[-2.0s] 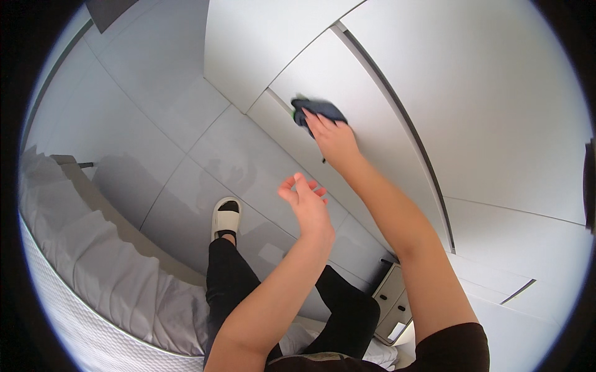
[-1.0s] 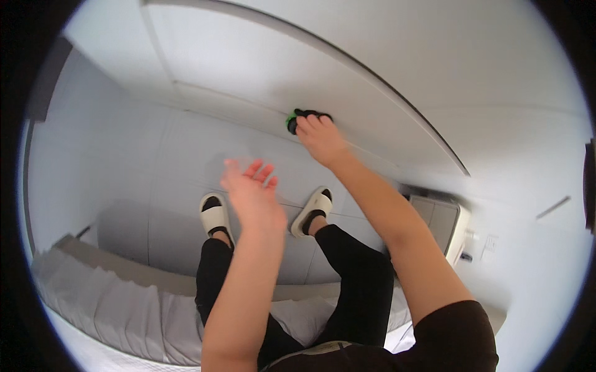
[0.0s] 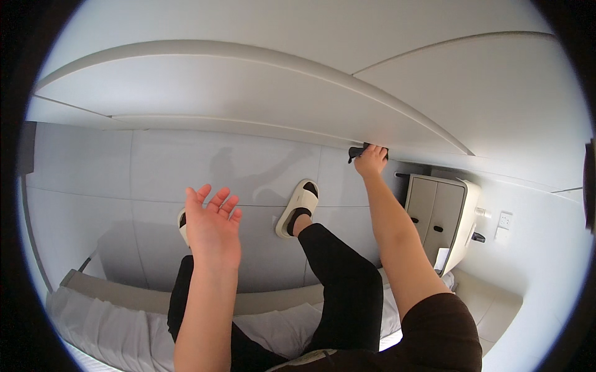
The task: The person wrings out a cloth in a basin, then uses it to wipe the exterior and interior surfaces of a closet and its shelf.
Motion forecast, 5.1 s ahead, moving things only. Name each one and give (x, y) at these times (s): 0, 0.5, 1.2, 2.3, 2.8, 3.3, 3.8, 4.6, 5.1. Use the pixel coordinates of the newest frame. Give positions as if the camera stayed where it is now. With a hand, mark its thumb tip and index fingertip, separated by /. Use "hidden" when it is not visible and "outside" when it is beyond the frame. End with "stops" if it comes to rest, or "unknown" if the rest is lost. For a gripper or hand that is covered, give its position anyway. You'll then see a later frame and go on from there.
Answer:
green and dark gray cloth: (369, 152) (326, 140) (152, 115) (329, 139) (358, 151) (355, 147) (333, 148) (321, 136) (278, 140)
left hand: (189, 188)/(209, 187) (167, 191)/(191, 185) (117, 215)/(136, 202) (155, 192)/(174, 187) (194, 185)/(216, 181) (210, 211)/(235, 204) (233, 234)/(262, 229) (234, 228)/(259, 224) (226, 233)/(253, 230)
right hand: (360, 158)/(376, 142) (306, 147)/(327, 125) (144, 151)/(139, 103) (326, 163)/(321, 143) (370, 152)/(371, 149) (382, 146)/(373, 135) (346, 140)/(336, 134) (348, 125)/(330, 120) (298, 126)/(287, 119)

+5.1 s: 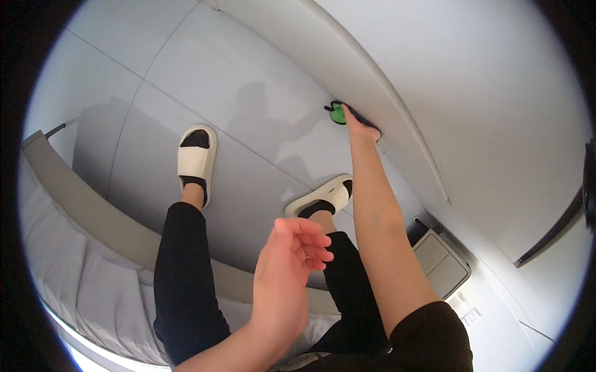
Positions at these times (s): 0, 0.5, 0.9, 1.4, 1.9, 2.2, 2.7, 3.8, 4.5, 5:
green and dark gray cloth: (350, 117) (374, 165) (396, 143) outside (366, 116) (405, 167) (246, 16) (401, 177) (242, 12) hidden
left hand: (275, 217)/(317, 232) (302, 220)/(336, 234) (313, 222)/(349, 237) (307, 209)/(342, 225) (264, 212)/(293, 212) (286, 215)/(310, 216) (239, 176)/(268, 176) (238, 164)/(279, 168) (190, 137)/(224, 132) (181, 50)/(218, 38)
right hand: (381, 120)/(372, 104) (388, 159)/(388, 152) (413, 161)/(407, 148) outside (387, 126)/(375, 113) (419, 178)/(408, 164) (273, 32)/(263, 19) (414, 183)/(405, 173) (270, 26)/(262, 14) unknown

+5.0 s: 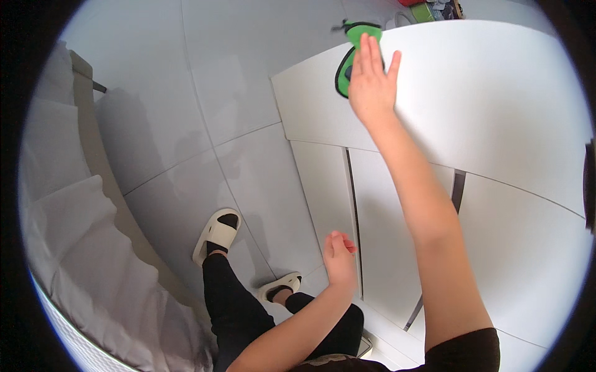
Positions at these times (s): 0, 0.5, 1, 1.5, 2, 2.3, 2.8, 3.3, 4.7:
green and dark gray cloth: (357, 56) (294, 80) (300, 137) (366, 91) hidden hidden hidden hidden hidden
left hand: (333, 232)/(346, 237) (292, 208)/(310, 209) (273, 200)/(294, 198) (256, 297)/(291, 289) unknown
right hand: (358, 78)/(357, 53) (303, 94)/(295, 80) (320, 150)/(312, 141) (379, 101)/(372, 92) unknown

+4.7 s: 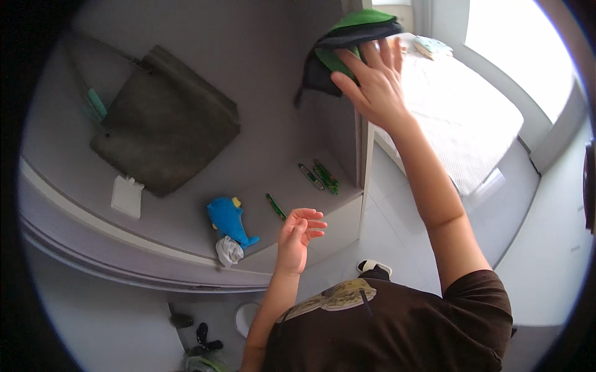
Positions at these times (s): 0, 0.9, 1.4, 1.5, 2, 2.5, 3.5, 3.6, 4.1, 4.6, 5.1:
green and dark gray cloth: (346, 46) (358, 189) (363, 126) (366, 106) (366, 50) outside hidden hidden hidden hidden hidden
left hand: (304, 218)/(313, 213) (317, 195)/(324, 195) (358, 178)/(355, 166) (361, 161)/(350, 135) (370, 74)/(360, 55) outside unknown
right hand: (336, 80)/(342, 54) (348, 212)/(350, 198) (353, 153)/(351, 137) (361, 131)/(358, 116) (380, 91)/(398, 77) (349, 88)/(355, 54) (314, 32)/(322, 4) (313, 33)/(321, 5) (324, 30)/(331, 5) (329, 22)/outside (337, 13)/outside

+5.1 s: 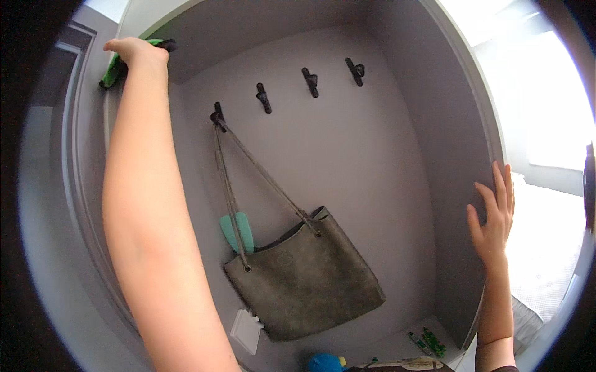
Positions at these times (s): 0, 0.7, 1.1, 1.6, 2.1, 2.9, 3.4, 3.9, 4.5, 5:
green and dark gray cloth: (130, 56) (282, 7) (346, 8) (267, 50) (198, 89) (346, 47) (371, 82) (321, 77) (328, 92) (284, 99)
left hand: (107, 47)/(122, 52) outside/(276, 1) (368, 21)/(350, 6) (295, 60)/(265, 52) (220, 71)/(203, 81) (367, 71)/(352, 47) (396, 118)/(379, 94) (359, 99)/(333, 77) (361, 131)/(337, 95) (321, 124)/(294, 94)
right hand: (478, 207)/(481, 191) (488, 213)/(486, 199) (477, 225)/(481, 204) (484, 219)/(484, 201) (489, 212)/(488, 196) (475, 227)/(480, 206) (475, 228)/(480, 207) (474, 225)/(480, 204) (478, 220)/(482, 202) (471, 221)/(476, 202)

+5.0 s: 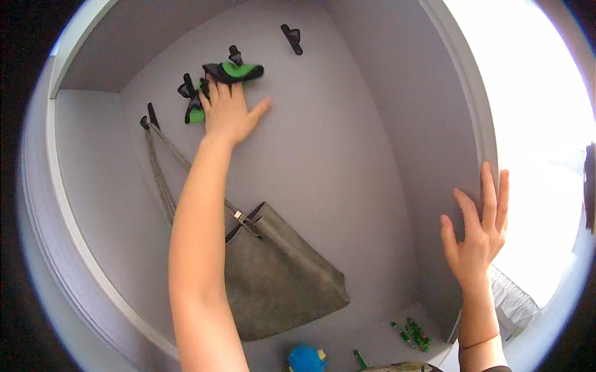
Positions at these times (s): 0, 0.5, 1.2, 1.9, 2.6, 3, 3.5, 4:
green and dark gray cloth: (222, 82) (219, 68) (186, 145) (180, 85) (151, 137) (157, 193) (118, 87) (100, 132)
left hand: (267, 104)/(234, 75) (265, 89)/(223, 65) (170, 129)/(200, 143) (194, 337)/(177, 324) (214, 347)/(190, 326) (213, 353)/(188, 330) stops
right hand: (454, 220)/(463, 197) (452, 219)/(459, 196) (190, 174)/(183, 145) (153, 104)/(183, 83) (155, 164)/(155, 156) (145, 187)/(150, 173) (102, 87)/(111, 89) (78, 131)/(96, 125)

